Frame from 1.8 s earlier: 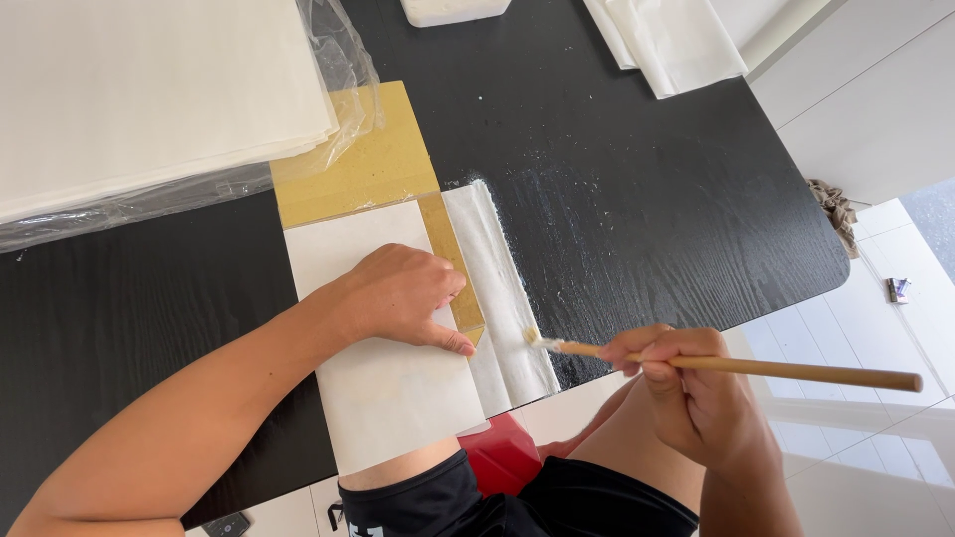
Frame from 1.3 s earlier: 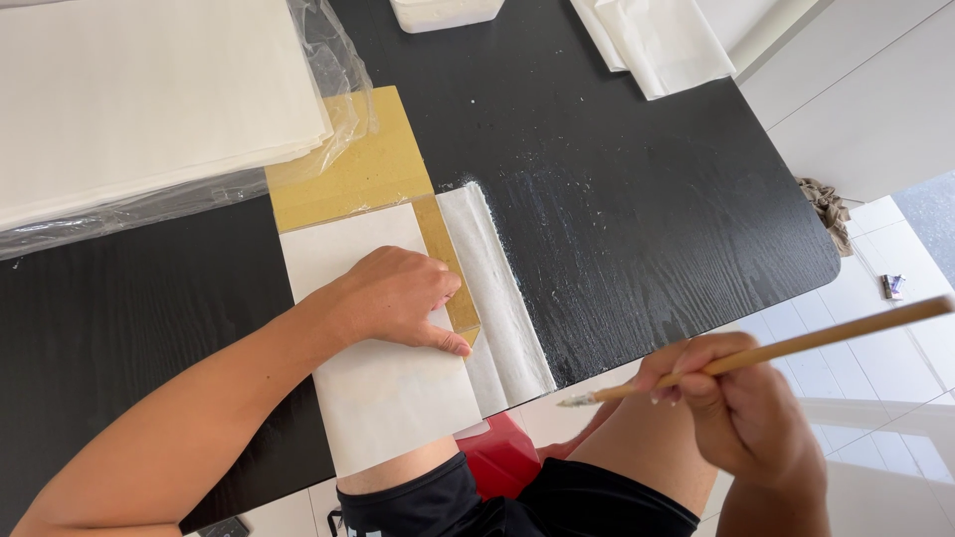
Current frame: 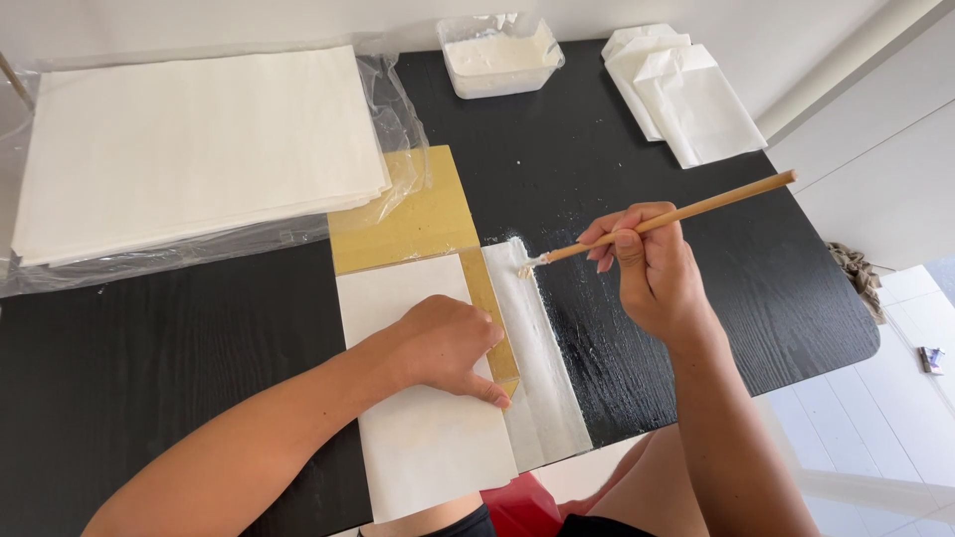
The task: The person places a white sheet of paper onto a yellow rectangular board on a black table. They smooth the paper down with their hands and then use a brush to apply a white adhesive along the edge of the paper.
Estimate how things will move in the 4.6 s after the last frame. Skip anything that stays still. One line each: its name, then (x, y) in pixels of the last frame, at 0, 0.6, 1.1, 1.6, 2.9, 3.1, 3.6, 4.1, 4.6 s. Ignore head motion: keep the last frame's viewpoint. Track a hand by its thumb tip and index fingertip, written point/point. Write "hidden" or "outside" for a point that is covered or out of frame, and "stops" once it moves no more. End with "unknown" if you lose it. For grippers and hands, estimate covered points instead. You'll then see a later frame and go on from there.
wooden-handled glue brush: (658, 222) (653, 241) (711, 323) (753, 419) (790, 497) (796, 491) (727, 403) (723, 371) (690, 371)
right hand: (623, 228)/(617, 231) (619, 240)/(613, 244) (662, 330)/(651, 334) (702, 438)/(684, 432) (694, 499)/(690, 481) (723, 500)/(705, 480) (674, 396)/(644, 373) (657, 353)/(634, 334) (638, 358)/(608, 344)

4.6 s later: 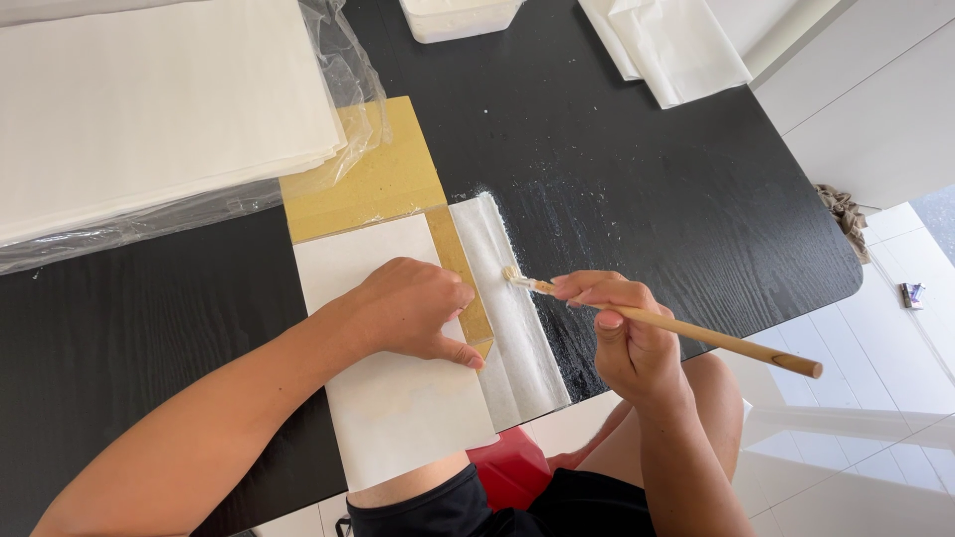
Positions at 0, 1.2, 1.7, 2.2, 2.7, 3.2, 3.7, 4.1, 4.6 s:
wooden-handled glue brush: (662, 322) (702, 360) (724, 332) (671, 272) (694, 313) (681, 328) (623, 238) (606, 169) (565, 111)
right hand: (607, 312)/(577, 299) (644, 379)/(611, 377) (672, 366)/(638, 377) (616, 280)/(582, 280) (639, 325)/(598, 336) (643, 361)/(622, 379) (599, 262)/(577, 295) (578, 199)/(564, 226) (543, 136)/(532, 160)

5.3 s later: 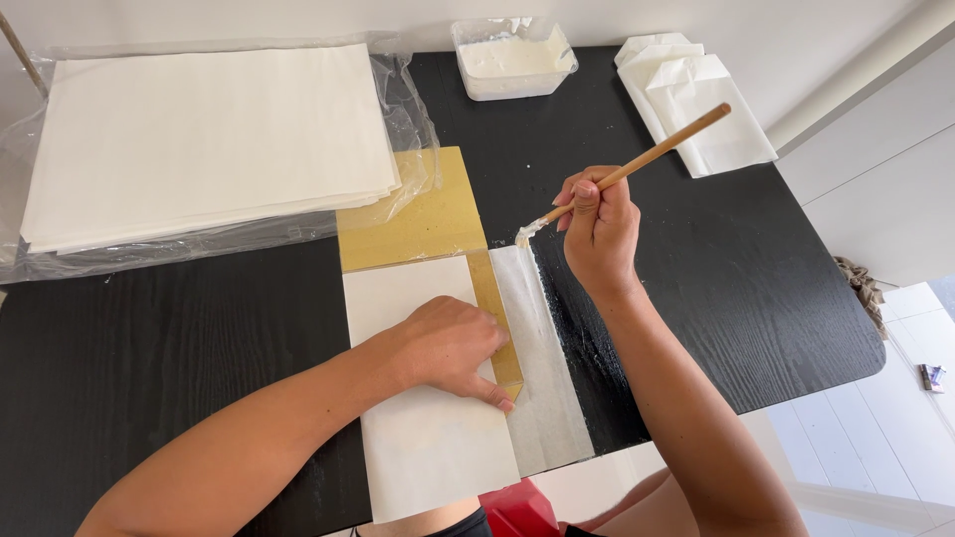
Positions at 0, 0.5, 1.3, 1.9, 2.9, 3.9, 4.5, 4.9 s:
wooden-handled glue brush: (624, 172) (646, 176) (640, 25) (564, 82) (532, 103) stops
right hand: (588, 178)/(573, 192) (604, 184)/(586, 199) (615, 17)/(609, 13) (554, 84)/(554, 68) (505, 230)/(490, 242) (498, 256)/(508, 257) (500, 256)/(515, 262) (497, 257)/(513, 264)

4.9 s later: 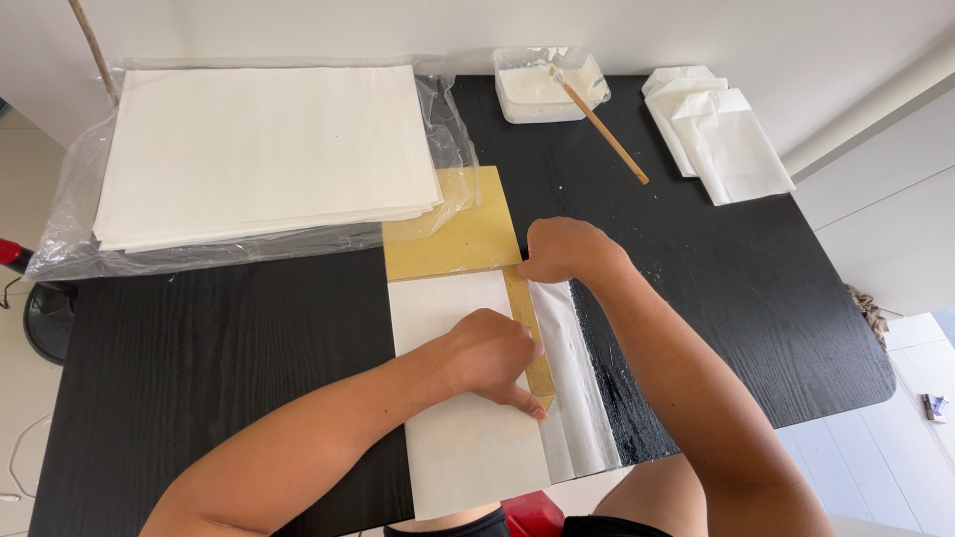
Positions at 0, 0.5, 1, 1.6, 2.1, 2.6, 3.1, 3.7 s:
left hand: (542, 416)/(510, 374) (540, 415)/(508, 374) (544, 416)/(509, 376) (543, 418)/(507, 376) (542, 417)/(508, 375) (545, 416)/(513, 375) (516, 411)/(508, 356) (484, 399)/(461, 313)
right hand: (531, 271)/(546, 279) (537, 269)/(543, 278) (520, 285)/(538, 252) (525, 298)/(555, 249) (530, 312)/(574, 259) (547, 321)/(582, 267) (608, 324)/(587, 306) (624, 302)/(563, 294)

